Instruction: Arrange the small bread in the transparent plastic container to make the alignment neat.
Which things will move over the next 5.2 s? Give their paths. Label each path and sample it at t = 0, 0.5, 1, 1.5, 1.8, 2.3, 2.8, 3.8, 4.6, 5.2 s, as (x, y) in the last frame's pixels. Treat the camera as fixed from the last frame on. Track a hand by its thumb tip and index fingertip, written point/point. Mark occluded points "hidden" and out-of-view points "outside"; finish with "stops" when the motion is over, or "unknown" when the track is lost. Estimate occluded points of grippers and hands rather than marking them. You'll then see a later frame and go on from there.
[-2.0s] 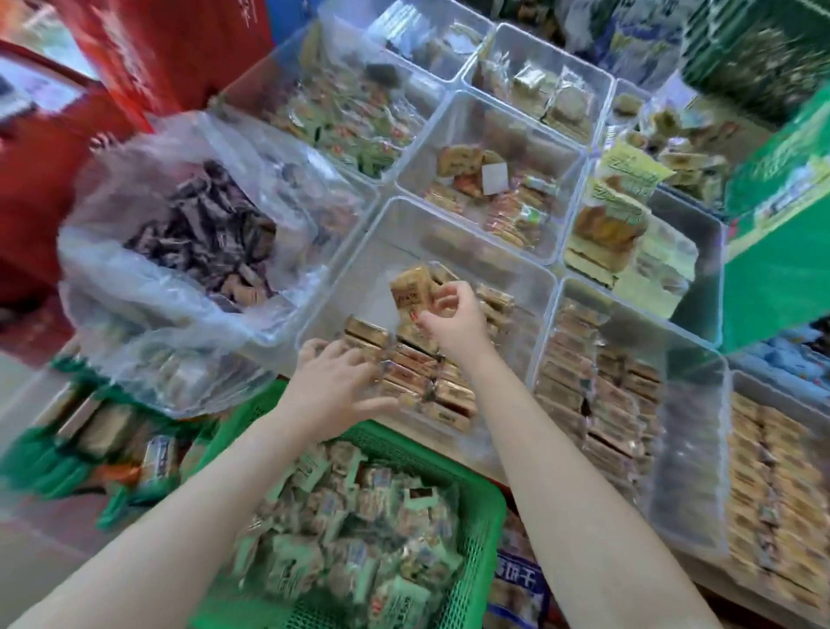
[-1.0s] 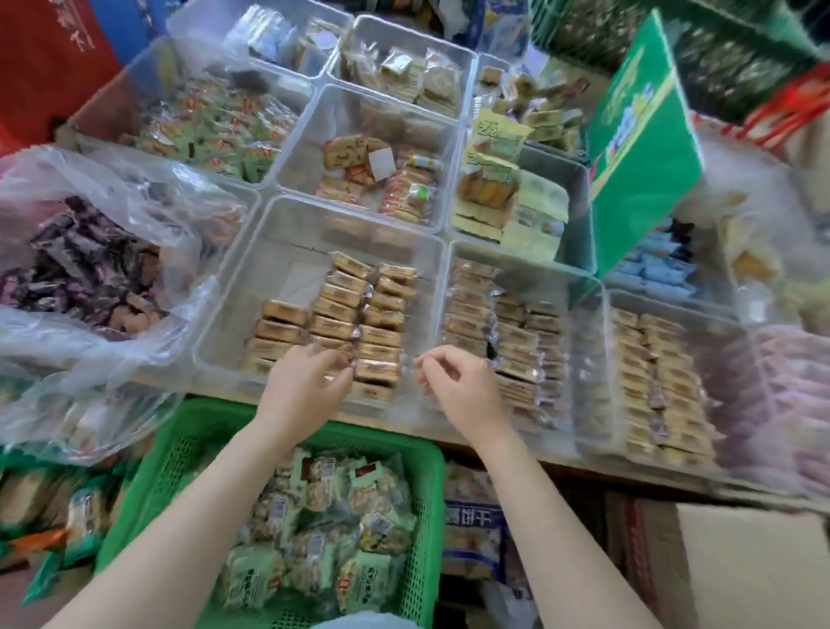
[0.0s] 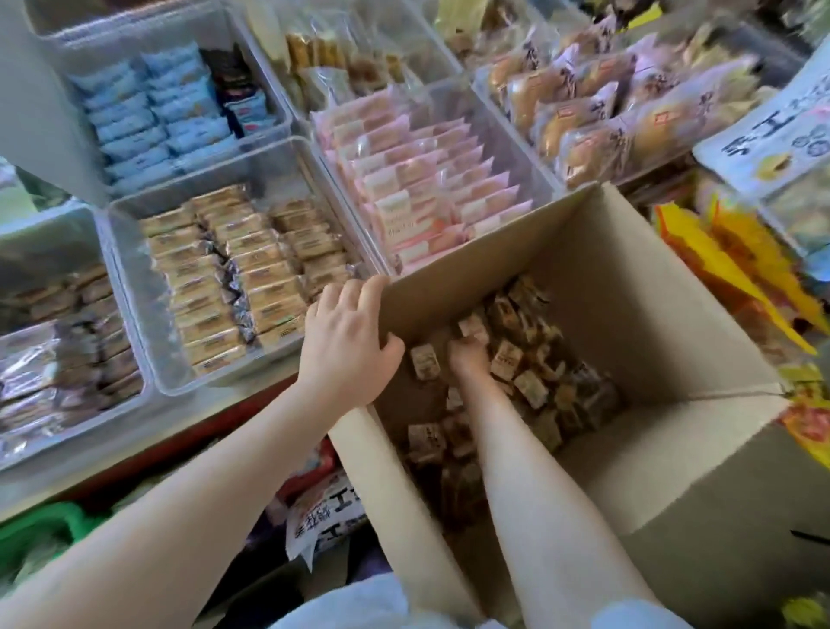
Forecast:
small tan wrapped bread: (425, 362) (425, 362) (419, 331) (209, 334) outside outside outside hidden hidden hidden
small tan wrapped bread: hidden hidden hidden hidden hidden hidden hidden hidden (475, 321) (492, 301)
left hand: (391, 332)/(378, 281) (390, 327)/(375, 280) (394, 316)/(376, 276) (171, 320)/(177, 301) outside outside outside (216, 378)/(220, 334) (430, 323)/(419, 257) (438, 303)/(423, 256)
right hand: (458, 341)/(457, 342) (418, 368)/(432, 370) (420, 332)/(418, 339) (235, 268)/(204, 307) outside outside outside (382, 312)/(363, 322) (479, 341)/(493, 321) (521, 314)/(483, 311)

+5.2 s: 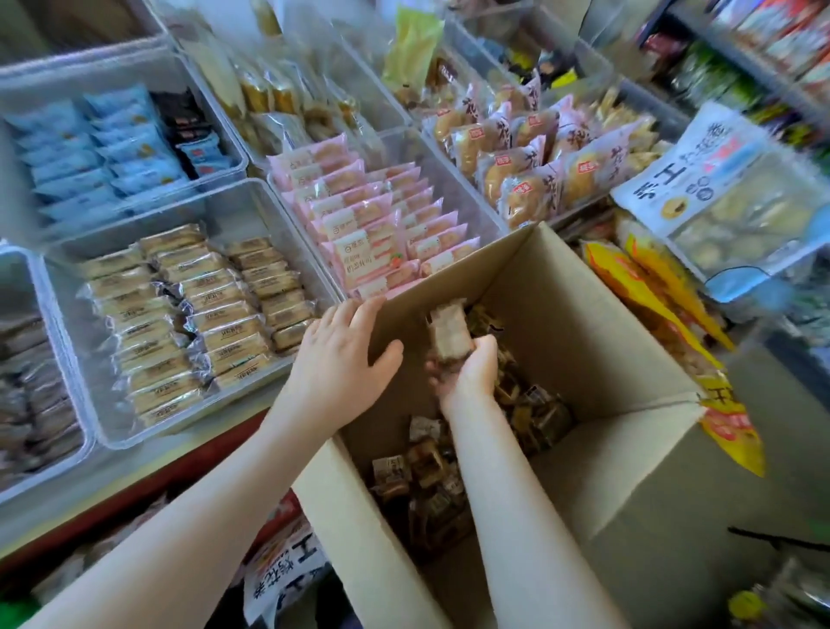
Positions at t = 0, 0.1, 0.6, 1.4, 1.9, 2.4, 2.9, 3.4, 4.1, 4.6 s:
small tan wrapped bread: (449, 332) (447, 322) outside outside outside stops
small tan wrapped bread: hidden hidden hidden hidden hidden hidden hidden (483, 323) (467, 315) outside
left hand: (399, 336)/(382, 291) (378, 330)/(376, 306) outside outside outside outside (372, 347)/(348, 288) (405, 339)/(391, 277) (419, 295)/(413, 273) outside
right hand: (476, 342)/(441, 341) (471, 338)/(430, 327) outside outside outside outside (472, 337)/(467, 337) (498, 320)/(481, 327) (498, 313)/(484, 303) unknown

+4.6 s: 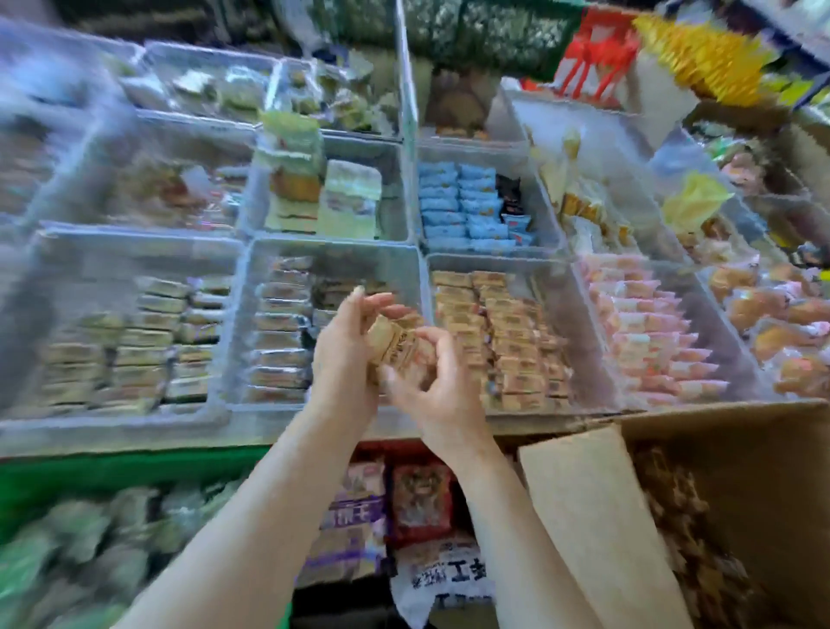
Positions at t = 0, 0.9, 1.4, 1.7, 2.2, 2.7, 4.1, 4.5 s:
small tan wrapped bread: (397, 348) (93, 266) (106, 304) stops
small tan wrapped bread: hidden hidden hidden hidden hidden hidden (406, 338) (128, 326)
left hand: (374, 293)/(407, 304) (23, 367)/(24, 390) (27, 368)/(34, 390) (28, 366)/(31, 387) (404, 382)/(400, 390) (734, 459)/(724, 382) (422, 322)/(404, 302) (76, 355)/(77, 342)

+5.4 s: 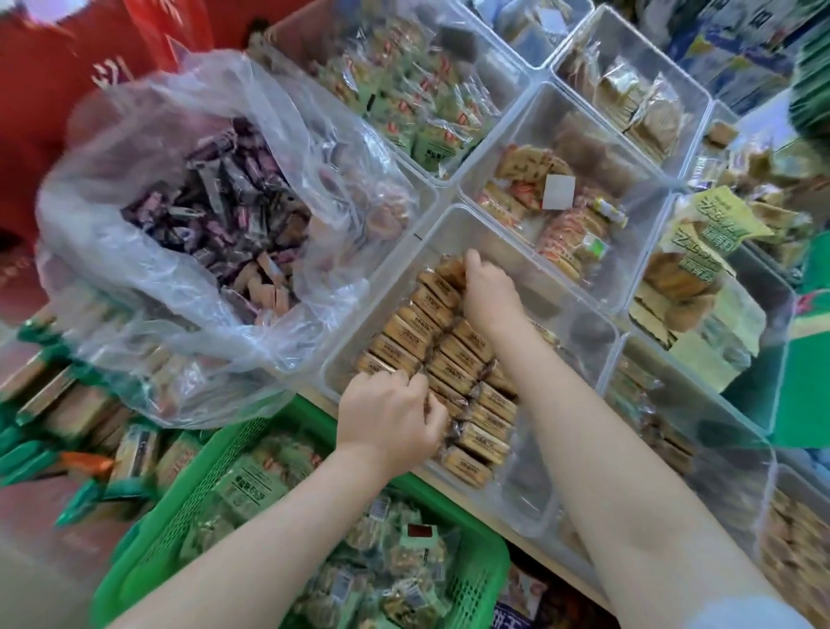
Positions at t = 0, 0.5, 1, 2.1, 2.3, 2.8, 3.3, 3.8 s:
left hand: (428, 390)/(409, 409) (425, 395)/(406, 413) (464, 413)/(451, 425) outside outside outside outside outside
right hand: (486, 289)/(472, 266) (411, 306)/(447, 271) (639, 519)/(609, 530) outside outside outside outside outside

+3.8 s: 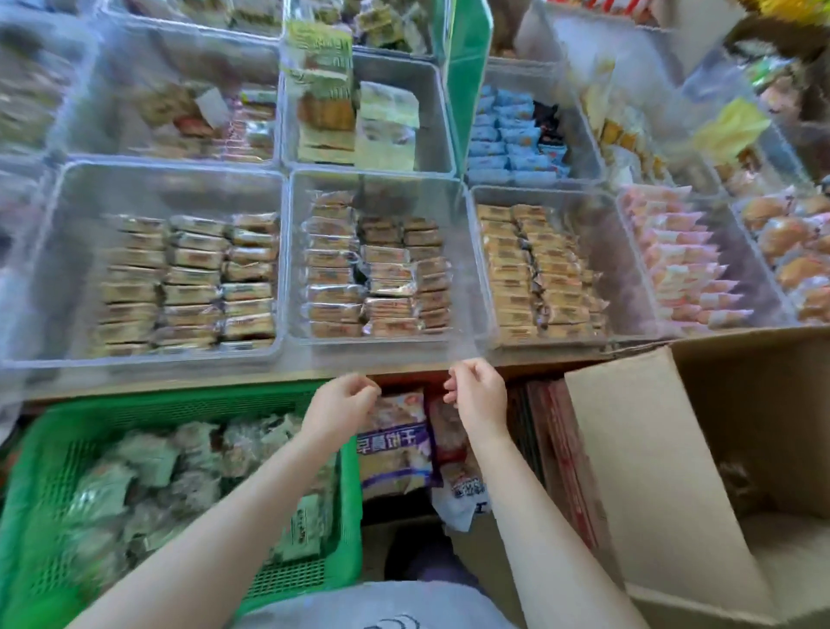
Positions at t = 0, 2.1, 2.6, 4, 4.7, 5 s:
small tan wrapped bread: hidden hidden (502, 409) (80, 344) hidden hidden
left hand: (372, 387)/(380, 391) (463, 423)/(458, 403) (500, 405)/(489, 380) (45, 374)/(56, 345) (395, 325)/(397, 325) (707, 387)/(683, 336)
right hand: (461, 368)/(451, 377) (469, 406)/(459, 412) (517, 396)/(488, 404) (96, 347)/(99, 336) (463, 305)/(444, 304) (805, 387)/(797, 386)

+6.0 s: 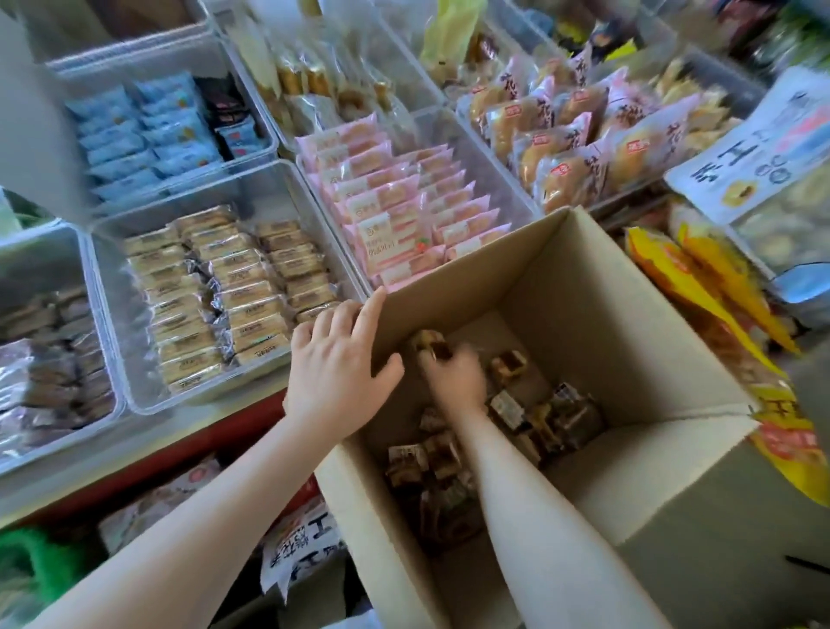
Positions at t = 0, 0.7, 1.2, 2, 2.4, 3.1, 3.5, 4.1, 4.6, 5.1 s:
small tan wrapped bread: (431, 345) outside outside hidden hidden hidden hidden outside stops
small tan wrapped bread: hidden hidden hidden hidden (434, 379) (460, 351) (415, 315) outside outside outside
left hand: (398, 351)/(376, 286) outside outside outside (346, 368)/(331, 313) (382, 325)/(360, 298) (371, 312)/(363, 302) outside outside outside
right hand: (421, 352)/(447, 353) outside outside outside (443, 349)/(435, 360) (442, 363)/(446, 353) (394, 335)/(451, 297) outside outside outside

